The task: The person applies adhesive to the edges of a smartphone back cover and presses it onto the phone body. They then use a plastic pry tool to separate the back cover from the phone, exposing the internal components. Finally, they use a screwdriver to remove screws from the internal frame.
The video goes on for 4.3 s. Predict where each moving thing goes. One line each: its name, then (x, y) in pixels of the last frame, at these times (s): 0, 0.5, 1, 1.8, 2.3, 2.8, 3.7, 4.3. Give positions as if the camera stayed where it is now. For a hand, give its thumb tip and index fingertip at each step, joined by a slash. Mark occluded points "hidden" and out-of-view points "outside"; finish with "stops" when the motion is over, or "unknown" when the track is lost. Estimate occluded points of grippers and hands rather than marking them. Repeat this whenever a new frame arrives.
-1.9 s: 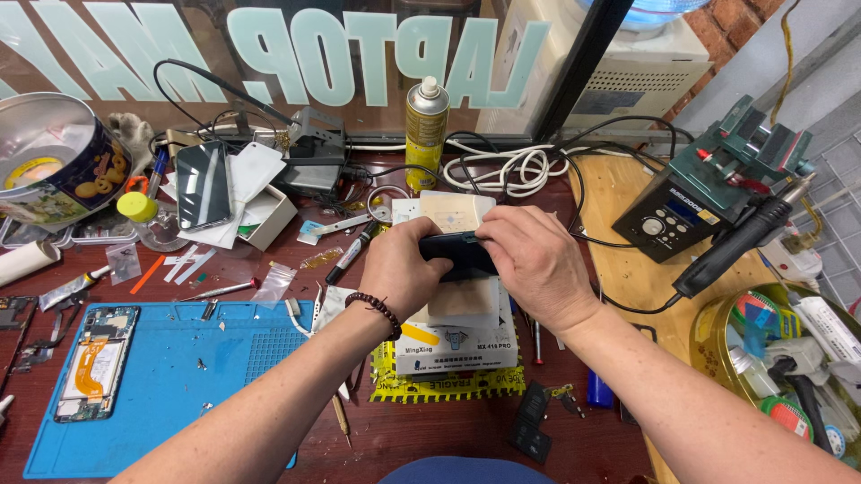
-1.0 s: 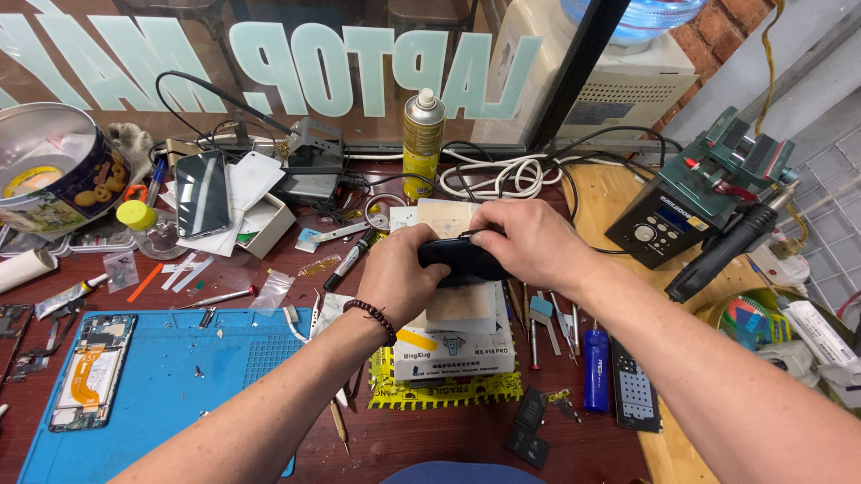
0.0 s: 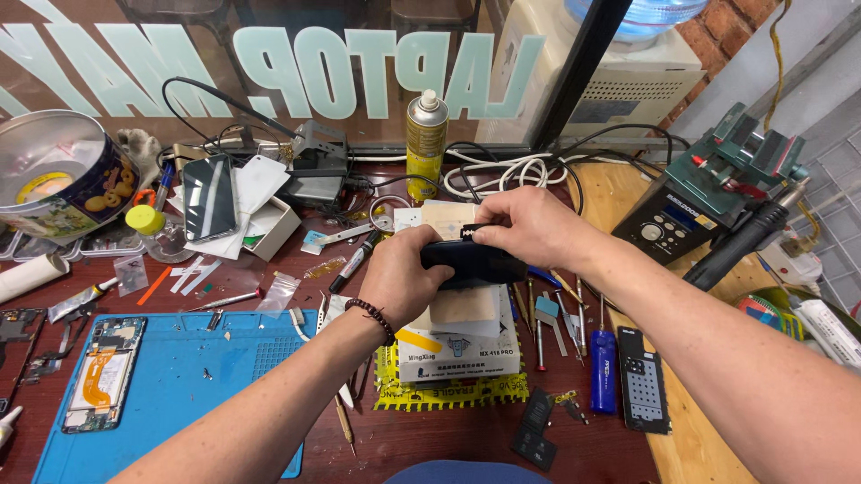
dark blue smartphone: (470, 263) (450, 299) (469, 349) (586, 274) (638, 161) (645, 139) (603, 179) (602, 167)
double-edged razor blade: (476, 231) (450, 274) (506, 362) (648, 232) (696, 82) (687, 72) (624, 142) (622, 126)
small translucent dropper bottle: hidden hidden hidden hidden (650, 182) (724, 96) (649, 152) (664, 153)
left hand: (448, 271)/(437, 250) (427, 307)/(416, 283) (460, 332)/(433, 323) (565, 261)/(528, 261) (613, 152)/(573, 156) (620, 133)/(584, 136) (590, 168)/(559, 169) (577, 166)/(559, 159)
right hand: (477, 239)/(479, 230) (460, 269)/(463, 258) (495, 321)/(494, 308) (630, 245)/(622, 182) (651, 200)/(662, 165) (718, 108)/(708, 91) (646, 166)/(642, 142) (662, 157)/(669, 143)

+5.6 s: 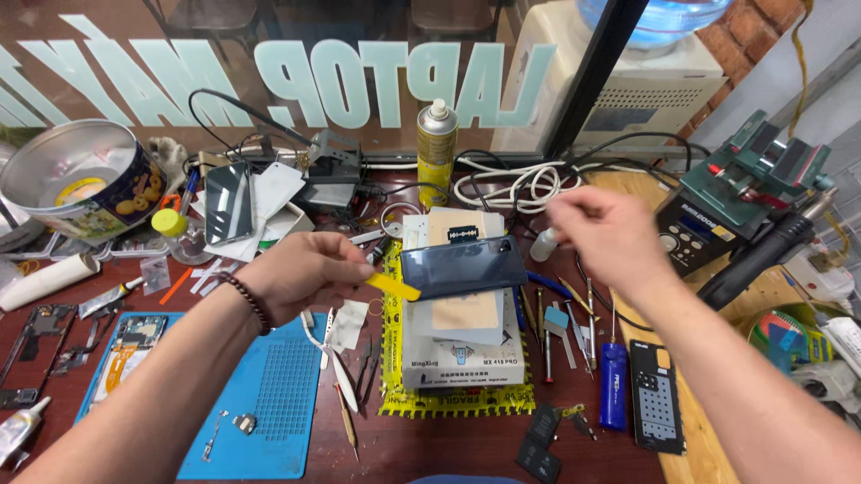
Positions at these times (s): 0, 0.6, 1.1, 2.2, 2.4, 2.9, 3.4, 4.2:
dark blue smartphone: (463, 266) (463, 266) (485, 253) (511, 248) (512, 246) (509, 247) (511, 246) (507, 252)
double-edged razor blade: (463, 233) (463, 233) (479, 220) (504, 224) (505, 223) (506, 221) (508, 220) (499, 224)
yellow plastic pry strip: (393, 286) (501, 239) (545, 223) (553, 255) (552, 253) (551, 255) (553, 253) (553, 216)
left hand: (365, 271)/(357, 269) (473, 231)/(468, 223) (470, 273)/(441, 224) (508, 253)/(483, 210) (510, 241)/(487, 219) (501, 226)/(494, 226) (499, 225)/(488, 229) (489, 232)/(487, 229)
right hand: (556, 212)/(548, 210) (481, 242)/(476, 233) (552, 231)/(549, 234) (546, 257)/(542, 254) (546, 255)/(544, 251) (545, 256)/(544, 251) (546, 255)/(546, 249) (544, 215)/(538, 206)

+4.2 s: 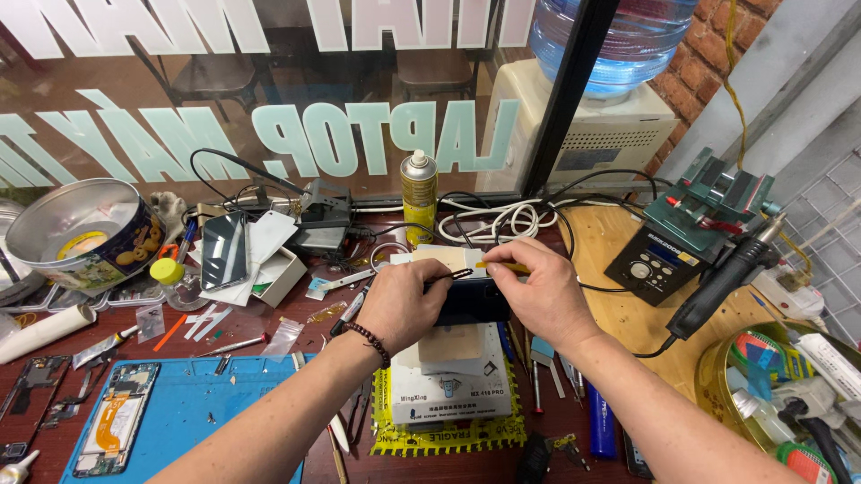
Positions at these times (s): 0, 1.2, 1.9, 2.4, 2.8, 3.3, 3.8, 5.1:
double-edged razor blade: (457, 274) (450, 263) (451, 262) (455, 268) (457, 268) (496, 248) (499, 246) (479, 267)
yellow plastic pry strip: (500, 266) (482, 280) (508, 267) (556, 369) (548, 372) stops
left hand: (447, 282)/(447, 279) (442, 271)/(440, 273) (442, 269)/(442, 270) (446, 274)/(447, 268) (448, 273)/(449, 269) (440, 300)/(407, 273) (431, 302)/(424, 289) (441, 283)/(421, 290)
right hand: (492, 266)/(488, 257) (468, 281)/(470, 276) (484, 264)/(484, 259) (555, 342)/(553, 338) (534, 291)/(535, 279) (499, 252)/(499, 253) (510, 253)/(510, 232) (484, 272)/(485, 265)

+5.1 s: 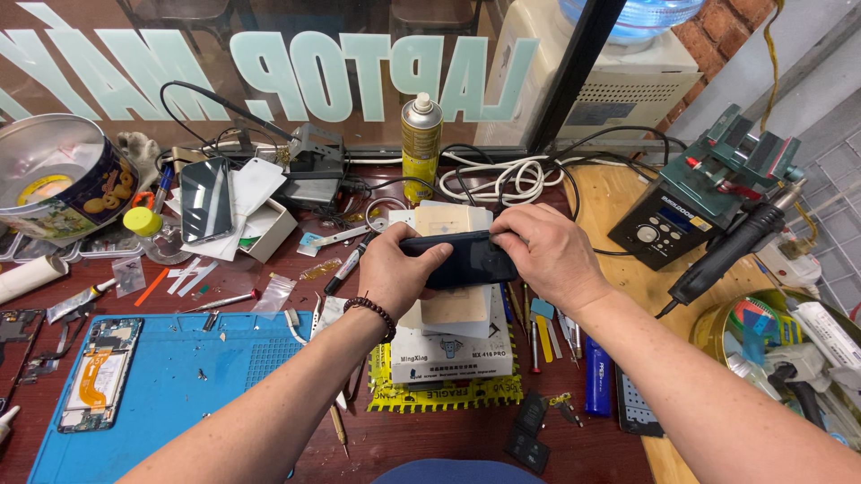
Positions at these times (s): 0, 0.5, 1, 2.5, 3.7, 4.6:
double-edged razor blade: (494, 233) (491, 225) (491, 227) (485, 230) (478, 210) (475, 213)
small translucent dropper bottle: (531, 241) (531, 241) (531, 241) (531, 241) (534, 232) (536, 221)
right hand: (499, 238)/(500, 231) (493, 231)/(495, 223) (497, 236)/(499, 227) (490, 240)/(498, 238) (532, 244)/(544, 215) (529, 236)/(526, 208)

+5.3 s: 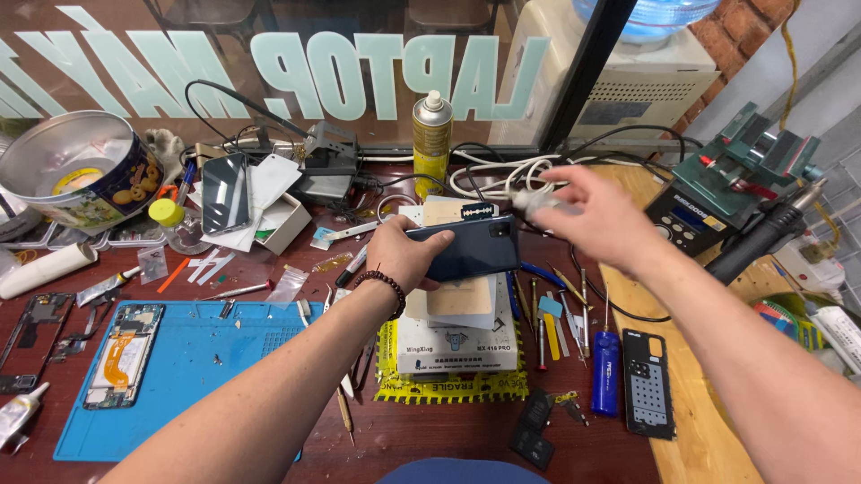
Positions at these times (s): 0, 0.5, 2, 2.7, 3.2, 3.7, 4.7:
small translucent dropper bottle: (537, 202) (569, 237) (545, 232) stops
yellow plastic pry strip: (552, 336) (552, 336) (534, 209) (490, 212) (506, 207) (504, 215) (499, 212)
left hand: (451, 235)/(427, 239) (465, 234)/(441, 237) (451, 231)/(439, 228) (431, 228)/(434, 216) (473, 212)/(472, 206) (470, 208)/(466, 210) (468, 209)/(462, 210)
right hand: (541, 216)/(546, 183) (569, 244)/(583, 223) (535, 213)/(525, 207) (497, 212)/(490, 208) (501, 209)/(493, 201) (500, 216)/(497, 208) (493, 213)/(488, 207)

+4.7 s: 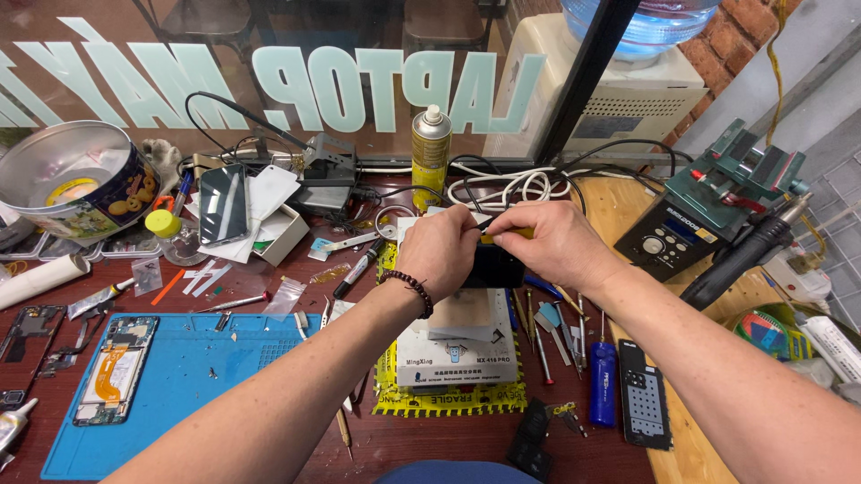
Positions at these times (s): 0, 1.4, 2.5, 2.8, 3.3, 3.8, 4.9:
dark blue smartphone: (474, 265) (457, 262) (469, 204) (468, 211) (470, 209) (473, 212) (450, 243)
double-edged razor blade: (484, 223) (386, 271) hidden hidden hidden hidden hidden
yellow plastic pry strip: (506, 235) (494, 231) (508, 242) (497, 235) (492, 247) hidden (522, 222)
left hand: (475, 231)/(468, 233) (379, 279)/(375, 276) (475, 222)/(466, 210) (484, 245)/(456, 216) (485, 243)/(458, 215) (487, 244)/(462, 220) (409, 205)/(404, 231)
right hand: (501, 237)/(495, 230) (491, 257)/(482, 232) (502, 229)/(498, 225) (499, 233)/(496, 235) (495, 243)/(491, 248) (492, 267)/(490, 270) (512, 243)/(508, 223)

